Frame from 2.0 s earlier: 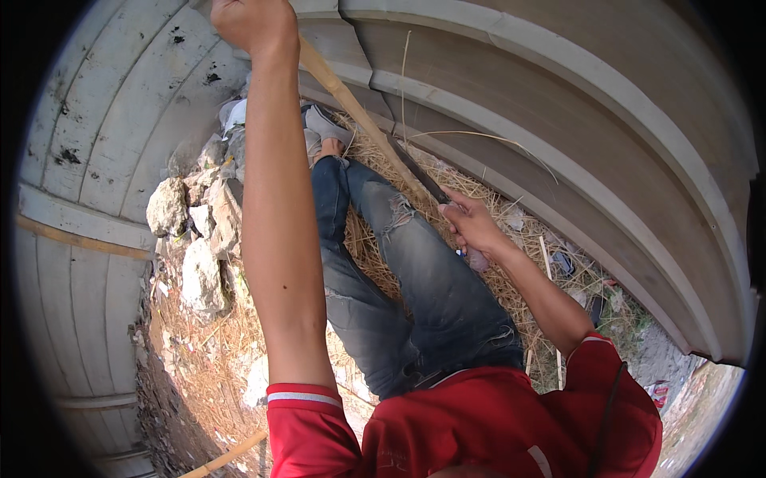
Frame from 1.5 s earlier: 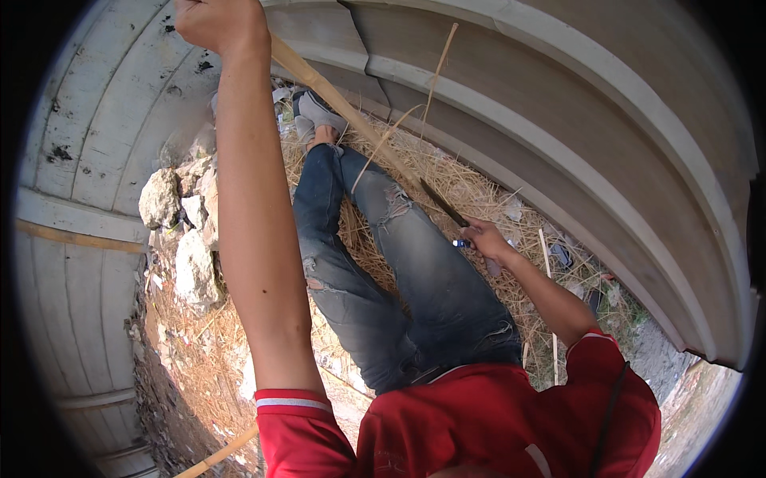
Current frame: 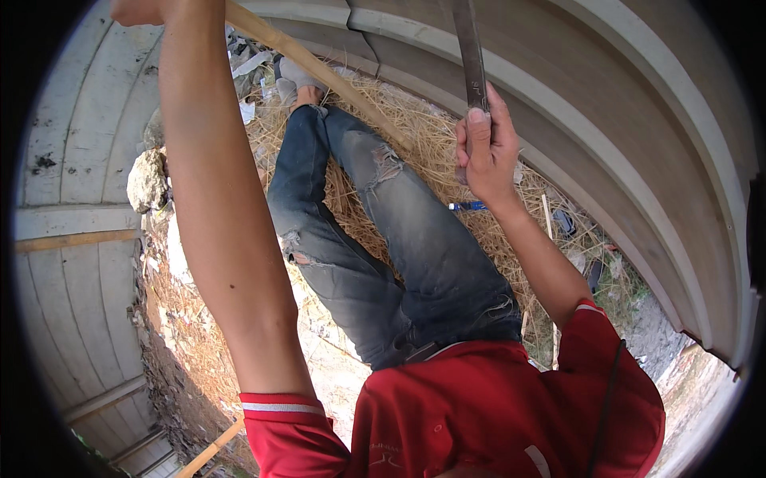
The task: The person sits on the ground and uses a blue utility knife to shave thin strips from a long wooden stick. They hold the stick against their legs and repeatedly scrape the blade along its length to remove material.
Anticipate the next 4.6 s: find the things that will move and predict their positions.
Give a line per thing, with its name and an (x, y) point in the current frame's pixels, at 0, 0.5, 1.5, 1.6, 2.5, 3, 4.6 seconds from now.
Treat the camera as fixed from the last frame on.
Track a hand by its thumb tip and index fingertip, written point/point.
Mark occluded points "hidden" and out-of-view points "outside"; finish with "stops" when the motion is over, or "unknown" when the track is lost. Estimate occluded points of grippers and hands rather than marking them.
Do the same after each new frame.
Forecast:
long wooden stick: (293, 53) (286, 57) (283, 44) (290, 49) (268, 43) (281, 37) (291, 23)
machete with brown handle: (474, 72) (449, 108) (609, 30) (380, 130) hidden hidden (693, 40)
right hand: (466, 120)/(471, 88) (465, 148)/(461, 140) (531, 98)/(524, 6) (438, 178)/(434, 126) unknown

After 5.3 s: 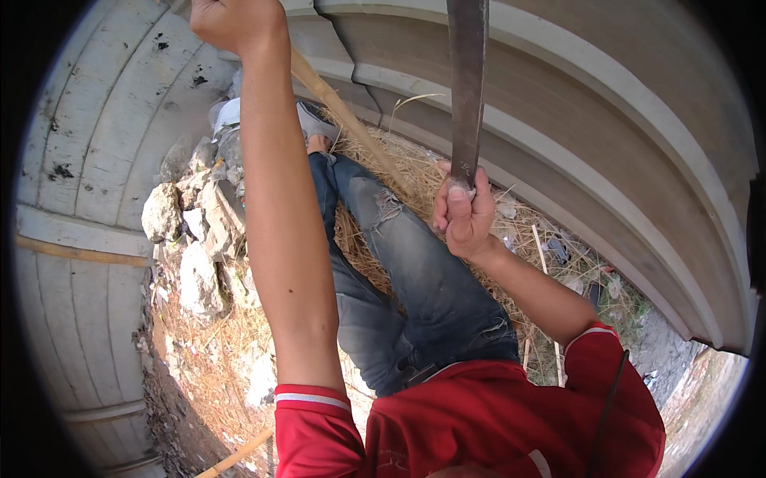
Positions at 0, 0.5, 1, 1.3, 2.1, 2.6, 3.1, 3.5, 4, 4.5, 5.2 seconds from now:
long wooden stick: (318, 86) (314, 87) (286, 108) (265, 156) (256, 223) (357, 205) (312, 168) (285, 167) (318, 159) (329, 151) (344, 134)
machete with brown handle: (466, 114) (447, 204) (511, 217) (503, 222) (482, 238) (451, 261) stops
blue utility knife: (467, 242) (467, 242) (467, 242) (467, 242) (457, 197) (328, 173) (270, 134) (199, 91) (179, 283) (197, 293) (262, 198)
left hand: outside outside (262, 65)/(259, 60) (304, 141)/(308, 140) (225, 280)/(233, 251) (342, 247)/(350, 221) (356, 274)/(325, 259) (316, 217)/(331, 202) (347, 208)/(363, 210) (351, 205)/(363, 191) (378, 208)/(370, 190)
right hand: (448, 169)/(439, 156) (458, 230)/(467, 238) (527, 249)/(532, 237) (499, 258)/(498, 248) (469, 208)/(474, 204) (355, 176)/(373, 173) (281, 123)/(304, 119) (235, 88)/(274, 82) (358, 167)/(371, 160) (375, 196)/(385, 175) (351, 134)/(395, 119)

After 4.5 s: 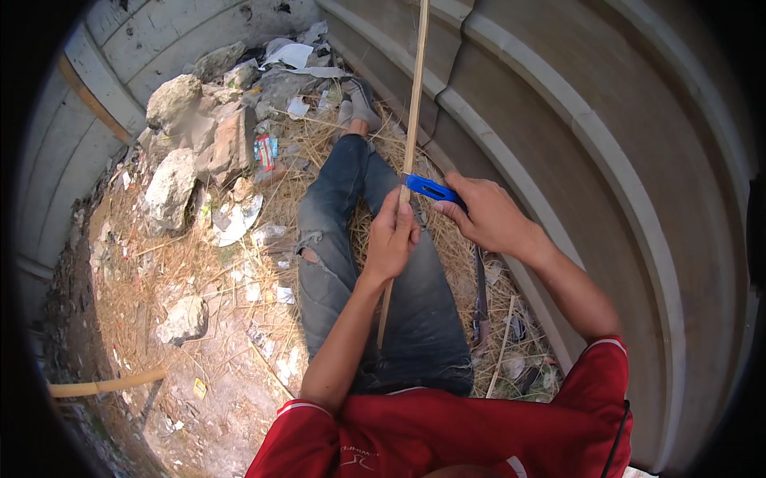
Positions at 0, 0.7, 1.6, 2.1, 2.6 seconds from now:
long wooden stick: (410, 143) (420, 137) (386, 150) (423, 130) (362, 97)
blue utility knife: (433, 190) (439, 148) (385, 223) (471, 21) (386, 115)
left hand: (406, 201)/(414, 194) (415, 216)/(409, 197) (376, 208)/(395, 219) (403, 224)/(408, 233) (349, 162)/(366, 179)
right hand: (438, 205)/(452, 192) (440, 142)/(472, 152) (400, 218)/(432, 207) (450, 33)/(481, 58) (402, 145)/(437, 144)

